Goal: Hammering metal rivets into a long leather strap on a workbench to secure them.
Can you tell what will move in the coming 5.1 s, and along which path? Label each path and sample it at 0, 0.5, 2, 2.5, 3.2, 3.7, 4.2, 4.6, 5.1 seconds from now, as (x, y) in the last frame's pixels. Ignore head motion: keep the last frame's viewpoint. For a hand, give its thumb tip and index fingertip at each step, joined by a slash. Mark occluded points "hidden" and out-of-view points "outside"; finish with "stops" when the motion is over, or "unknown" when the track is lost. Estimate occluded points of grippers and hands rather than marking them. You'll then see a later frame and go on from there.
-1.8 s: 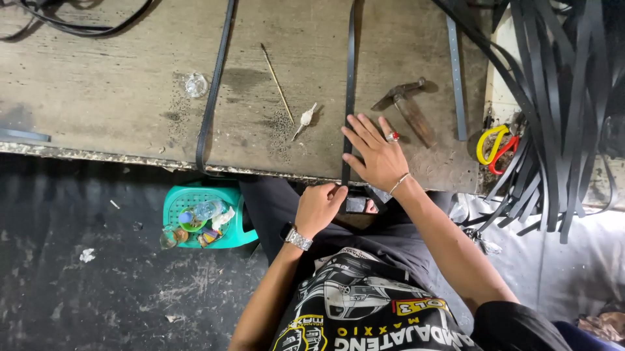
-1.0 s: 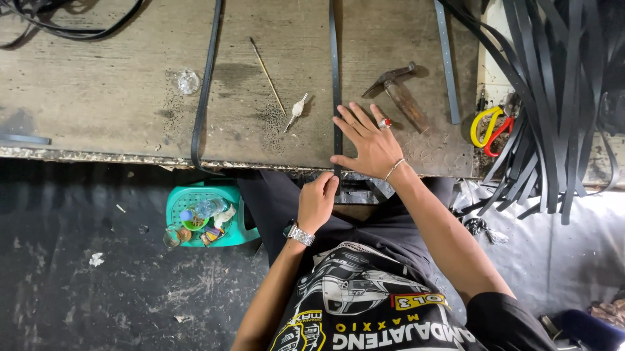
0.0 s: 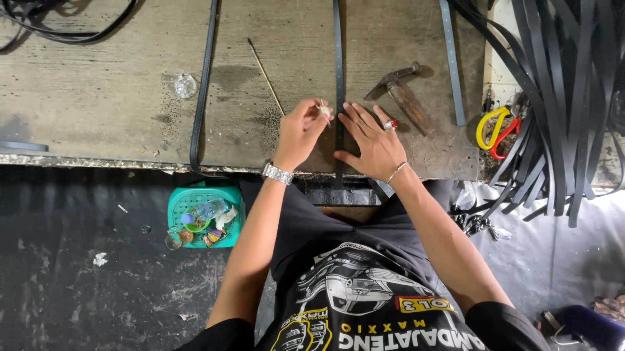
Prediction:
wooden-handled hammer: (404, 98) (404, 98) (404, 98) (404, 98) (408, 95) (371, 130) (407, 105) (419, 103) (419, 103)
metal punch with white wrapped grip: (323, 110) (325, 115) (330, 119) (332, 120) (340, 128) (343, 128) (343, 132) (340, 131) (330, 110)
left hand: (327, 116)/(326, 105) (325, 116)/(325, 106) (333, 118)/(336, 113) (336, 120)/(339, 116) (348, 133)/(348, 121) (347, 137)/(347, 122) (347, 136)/(349, 123) (347, 134)/(348, 125) (332, 108)/(337, 102)
right hand: (332, 156)/(340, 114) (332, 153)/(340, 113) (334, 155)/(341, 115) (334, 154)/(341, 116) (405, 112)/(422, 103) (372, 149)/(384, 147) (401, 121)/(417, 116) (348, 147)/(348, 117) (335, 155)/(341, 123)

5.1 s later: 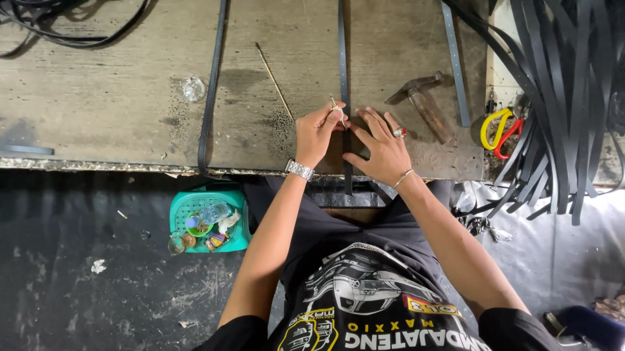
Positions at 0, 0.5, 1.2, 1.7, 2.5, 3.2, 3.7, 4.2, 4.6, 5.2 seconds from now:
wooden-handled hammer: (425, 106) (425, 106) (425, 106) (397, 119) (422, 100) (422, 102) (422, 102) (422, 102) (423, 99) (375, 125)
metal punch with white wrapped grip: (338, 112) (340, 113) (348, 123) (351, 125) (350, 125) (334, 111) (336, 113) (343, 118) (347, 123) (349, 127)
left hand: (341, 110)/(345, 104) (344, 111)/(346, 105) (354, 125)/(355, 115) (356, 129)/(358, 121) (356, 129)/(357, 118) (334, 110)/(339, 103) (338, 112)/(341, 106) (350, 121)/(349, 112) (353, 126)/(352, 113) (353, 129)/(351, 122)
right hand: (342, 156)/(349, 125) (342, 157)/(349, 124) (396, 121)/(414, 100) (393, 138)/(405, 133) (415, 114)/(432, 101) (343, 153)/(349, 124) (344, 154)/(349, 125) (358, 136)/(366, 113) (415, 110)/(432, 107) (375, 142)/(390, 136)

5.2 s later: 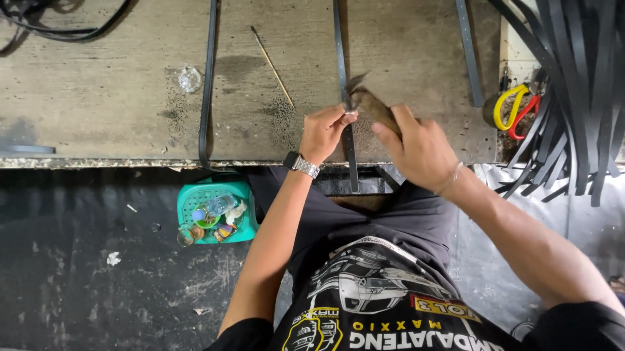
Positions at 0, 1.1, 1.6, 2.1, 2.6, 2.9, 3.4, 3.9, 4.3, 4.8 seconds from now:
wooden-handled hammer: (377, 110) (425, 73) (425, 73) (425, 73) (400, 89) (387, 102) (430, 70) stops
metal punch with white wrapped grip: (350, 113) (327, 97) (333, 98) (344, 107) (342, 108) (346, 109) (344, 108) (326, 98) stops
left hand: (354, 115)/(352, 108) (327, 96)/(331, 88) (334, 98)/(338, 90) (350, 110)/(350, 99) (348, 113)/(348, 100) (350, 113)/(348, 100) (352, 112)/(348, 98) (325, 98)/(334, 97) (328, 98)/(330, 89) (331, 99)/(333, 90)
right hand: (377, 128)/(393, 121) (343, 140)/(344, 107) (343, 140)/(347, 108) (417, 95)/(441, 71) (401, 111)/(414, 112) (391, 121)/(409, 119) (424, 83)/(443, 76) (341, 135)/(344, 100) (341, 142)/(343, 109) (340, 141)/(343, 109)

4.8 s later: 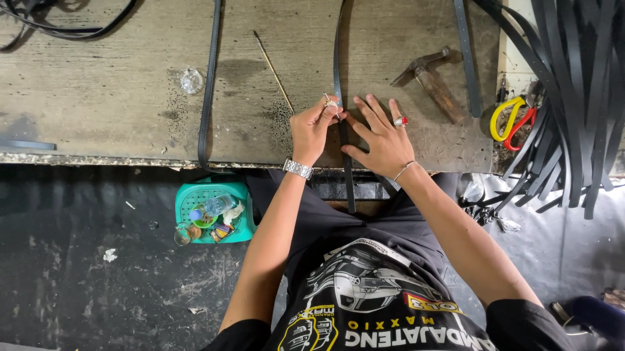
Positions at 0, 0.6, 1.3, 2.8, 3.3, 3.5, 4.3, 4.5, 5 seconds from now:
wooden-handled hammer: (435, 86) (435, 86) (374, 108) (424, 81) (424, 81) (424, 81) (395, 92) (368, 109) (406, 82)
metal punch with white wrapped grip: (332, 105) (342, 112) (346, 115) (324, 104) (330, 104) (330, 105) (343, 112) stops
left hand: (333, 106)/(335, 97) (350, 115)/(349, 104) (350, 118)/(349, 106) (322, 103)/(329, 95) (330, 105)/(335, 98) (332, 105)/(336, 98) (349, 118)/(346, 106) stops
right hand: (341, 147)/(345, 116) (415, 103)/(439, 82) (376, 126)/(397, 127) (337, 149)/(343, 112) (336, 150)/(344, 115) (336, 149)/(344, 116) (395, 112)/(408, 112) (372, 125)/(389, 128) (400, 99)/(418, 96)

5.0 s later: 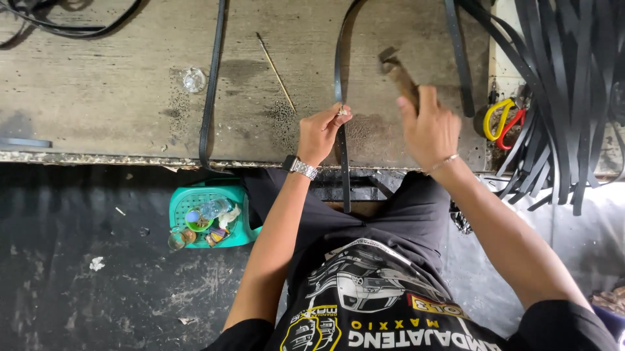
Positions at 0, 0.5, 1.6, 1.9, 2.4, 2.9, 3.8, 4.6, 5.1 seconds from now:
wooden-handled hammer: (403, 82) (420, 84) (420, 84) (420, 84) (412, 82) (365, 108) (412, 81) stops
metal punch with white wrapped grip: (343, 112) (339, 112) (329, 103) (329, 103) (339, 110) (341, 113) (338, 112) (323, 103) (325, 104)
left hand: (349, 115)/(347, 107) (345, 115)/(346, 106) (331, 103)/(333, 97) (333, 103)/(334, 97) (345, 114)/(342, 101) (345, 116)/(346, 104) (345, 116)/(341, 105) (325, 102)/(328, 96) (327, 103)/(330, 96)
right hand: (398, 98)/(415, 96) (340, 136)/(346, 110) (341, 143)/(342, 117) (341, 144)/(342, 117) (410, 105)/(429, 89) (368, 128)/(385, 121) (366, 116)/(369, 92) (336, 144)/(338, 116) (336, 144)/(339, 117)

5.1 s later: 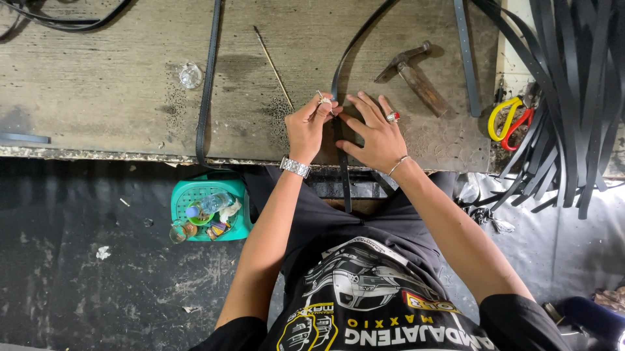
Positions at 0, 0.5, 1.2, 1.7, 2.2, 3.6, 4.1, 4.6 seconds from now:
wooden-handled hammer: (418, 80) (418, 80) (422, 76) (369, 110) (387, 94) (425, 79) stops
metal punch with white wrapped grip: (325, 102) (326, 102) (337, 108) (340, 110) (339, 112) (329, 104) (334, 107) (341, 110)
left hand: (327, 102)/(331, 94) (328, 103)/(331, 95) (344, 112)/(343, 101) (344, 113)/(345, 102) (344, 114)/(346, 105) (332, 103)/(335, 97) (340, 107)/(340, 98) (347, 113)/(347, 104)
right hand: (337, 143)/(340, 116) (337, 143)/(340, 117) (422, 91)/(440, 81) (371, 130)/(394, 124) (388, 116)/(408, 115) (338, 146)/(343, 116) (339, 145)/(343, 116) (419, 94)/(440, 94)

